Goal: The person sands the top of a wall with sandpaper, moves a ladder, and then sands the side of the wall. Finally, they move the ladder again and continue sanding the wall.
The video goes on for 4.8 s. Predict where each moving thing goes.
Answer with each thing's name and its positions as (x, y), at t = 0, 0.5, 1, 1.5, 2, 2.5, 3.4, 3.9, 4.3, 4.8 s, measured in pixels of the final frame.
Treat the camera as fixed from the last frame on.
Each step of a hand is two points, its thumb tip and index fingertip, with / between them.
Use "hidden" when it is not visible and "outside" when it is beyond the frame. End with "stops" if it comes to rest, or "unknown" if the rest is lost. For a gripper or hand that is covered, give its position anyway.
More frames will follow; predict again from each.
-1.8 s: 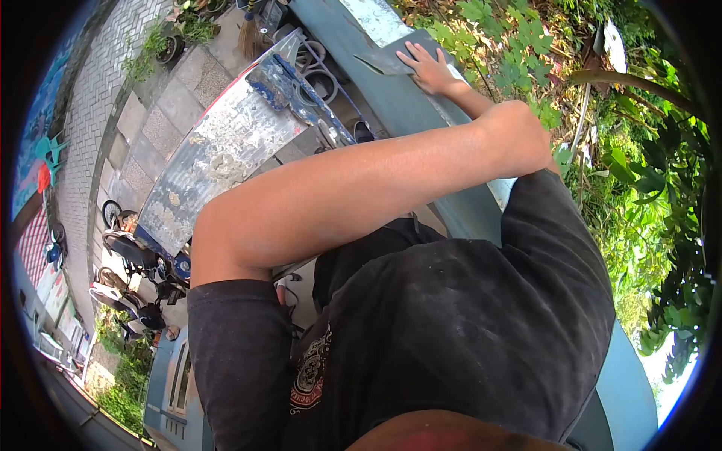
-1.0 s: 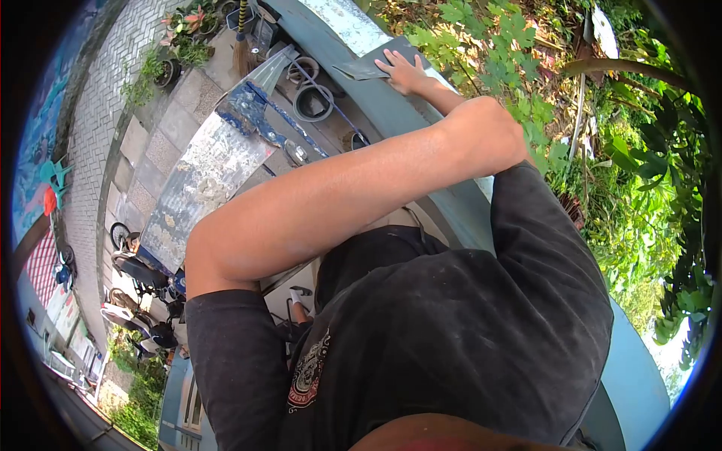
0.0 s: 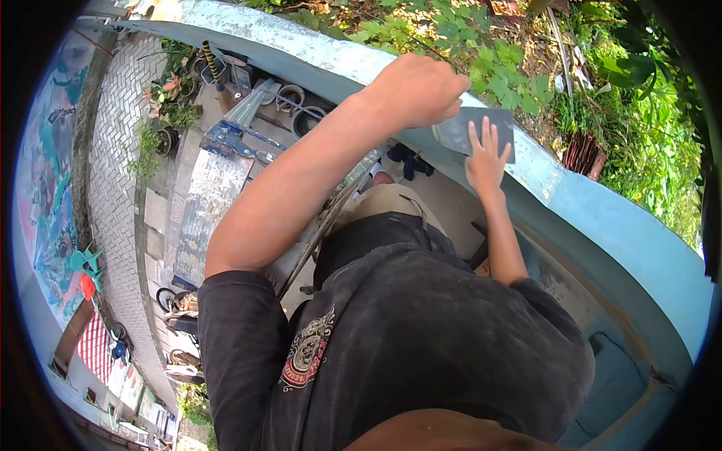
dark gray sandpaper sheet: (474, 133) (452, 103) (461, 134) (506, 159) (430, 103) (456, 113) (442, 89) (506, 150) (341, 50) (343, 101)
left hand: (456, 103)/(450, 89) (455, 103)/(447, 88) (455, 102)/(450, 89) (454, 102)/(448, 88) (451, 104)/(445, 89) (452, 104)/(446, 88) (452, 103)/(443, 89) (454, 104)/(446, 90) (451, 100)/(447, 86) (410, 61)/(426, 31)
right hand: (474, 158)/(472, 123) (424, 126)/(419, 99) (461, 159)/(462, 128) (500, 188)/(506, 153) (401, 119)/(398, 96) (455, 135)/(454, 105) (415, 113)/(410, 87) (504, 178)/(510, 143) (340, 100)/(333, 83) (324, 120)/(317, 154)

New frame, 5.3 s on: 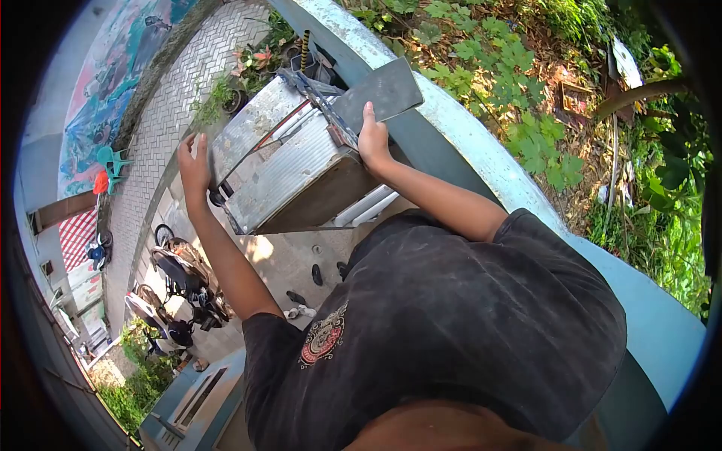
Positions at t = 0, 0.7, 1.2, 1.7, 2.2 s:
dark gray sandpaper sheet: (379, 96) (387, 89) (253, 55) (262, 58) (270, 55)
left hand: (200, 137)/(196, 137) (184, 150)/(201, 159) stops
right hand: (369, 103)/(357, 133) (378, 96)/(361, 109) (258, 35)/(269, 53) (279, 30)/(286, 55) (285, 30)/(291, 51)

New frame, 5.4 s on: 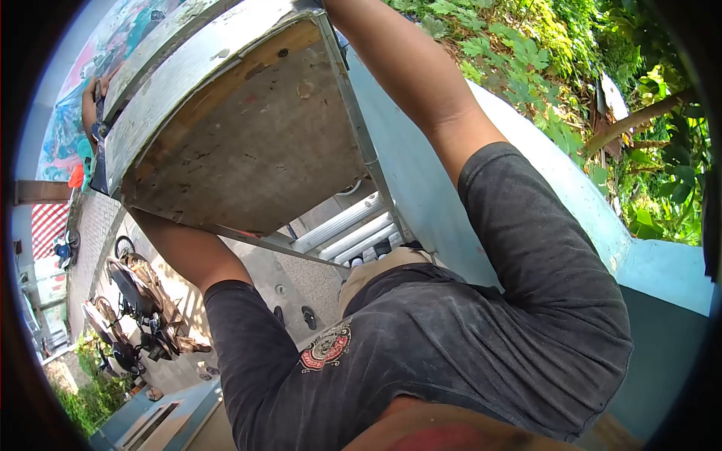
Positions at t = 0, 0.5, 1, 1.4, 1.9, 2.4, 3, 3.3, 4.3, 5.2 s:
dark gray sandpaper sheet: hidden hidden (603, 110) (612, 419) (653, 402) (617, 364) (625, 357) (620, 363) (618, 344) (613, 349)

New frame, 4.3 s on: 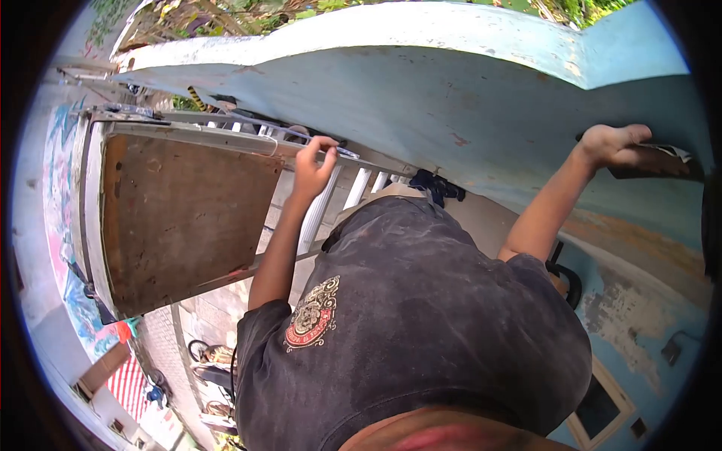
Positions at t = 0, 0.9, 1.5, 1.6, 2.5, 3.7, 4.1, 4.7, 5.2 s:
dark gray sandpaper sheet: (645, 160) (643, 170) (326, 110) (313, 102) (432, 147) (589, 152) (629, 192) (618, 154) (655, 215)
left hand: (334, 149)/(335, 144) (301, 189)/(311, 198) (311, 194)/(315, 210) (311, 194)/(313, 210) (306, 197)/(306, 205) (305, 195)/(304, 207) (350, 184)/(349, 186) (439, 187)/(433, 186) (433, 206)/(426, 191)
right hand: (643, 125)/(675, 160) (647, 157)/(671, 163) (329, 108)/(324, 102) (313, 107)/(311, 108) (432, 166)/(433, 160) (555, 129)/(589, 136) (632, 160)/(658, 184) (585, 118)/(621, 129) (671, 174)/(696, 198)

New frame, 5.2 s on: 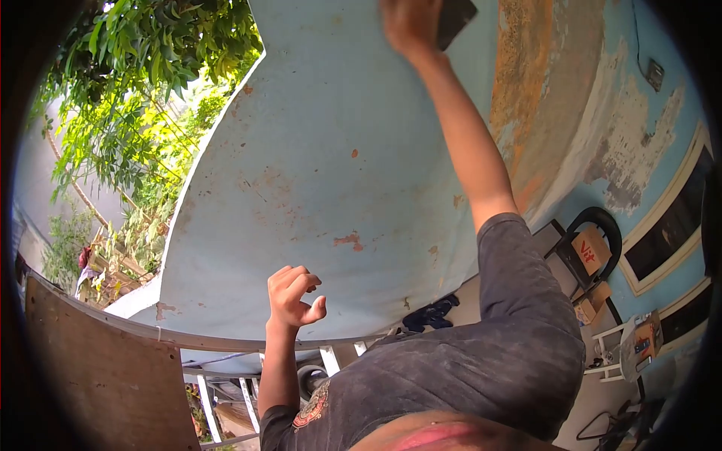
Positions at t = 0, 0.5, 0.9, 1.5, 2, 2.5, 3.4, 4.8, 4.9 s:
dark gray sandpaper sheet: (442, 16) (378, 50) (326, 176) (381, 178) (436, 164) (456, 107) (380, 87) (383, 65) (345, 91)
left hand: (329, 292)/(314, 287) (327, 284)/(321, 286) (336, 289)/(325, 289) (350, 298)/(333, 300) (349, 296)/(336, 300) (348, 294)/(337, 296) (353, 292)/(335, 296) (264, 298)/(259, 305) (275, 304)/(268, 310)
right hand: outside (344, 68)/(331, 38) (318, 212)/(292, 189) (357, 200)/(358, 170) (420, 159)/(441, 146) (435, 84)/(458, 72) (320, 100)/(319, 62) (335, 70)/(343, 28) (289, 94)/(302, 53)

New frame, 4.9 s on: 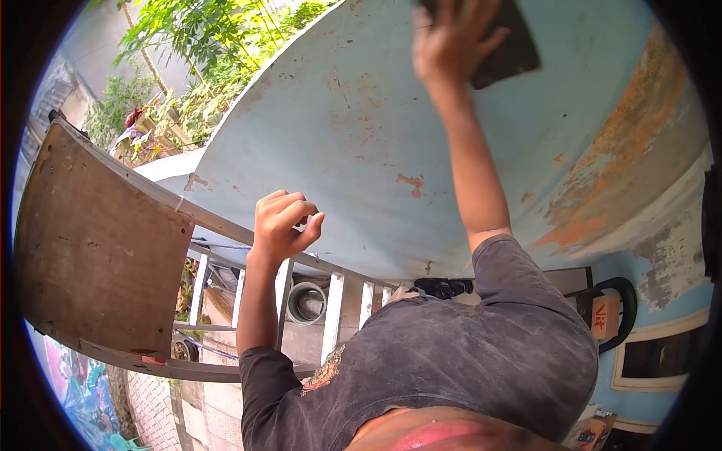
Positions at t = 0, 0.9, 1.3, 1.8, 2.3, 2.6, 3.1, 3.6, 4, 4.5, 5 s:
dark gray sandpaper sheet: (483, 36) (394, 132) (363, 114) (462, 44) (420, 83) (456, 79) (530, 46) (372, 108) (366, 126) (541, 55) (530, 75)
left hand: (318, 214)/(308, 218) (378, 263)/(360, 264) (389, 269)/(363, 269) (393, 276)/(368, 274) (396, 279)/(371, 278) (395, 279)/(372, 278) (402, 283)/(372, 280) (405, 288)/(378, 285) (407, 288)/(378, 285) (400, 282)/(376, 281) (398, 282)/(381, 280)
right hand: (422, 12)/outside (375, 157)/(359, 128) (340, 138)/(324, 111) (376, 14)/outside (395, 105)/(376, 76) (411, 89)/(421, 54) outside (361, 135)/(337, 112) (351, 152)/(332, 126) (475, 22)/outside (480, 49)/(510, 26)

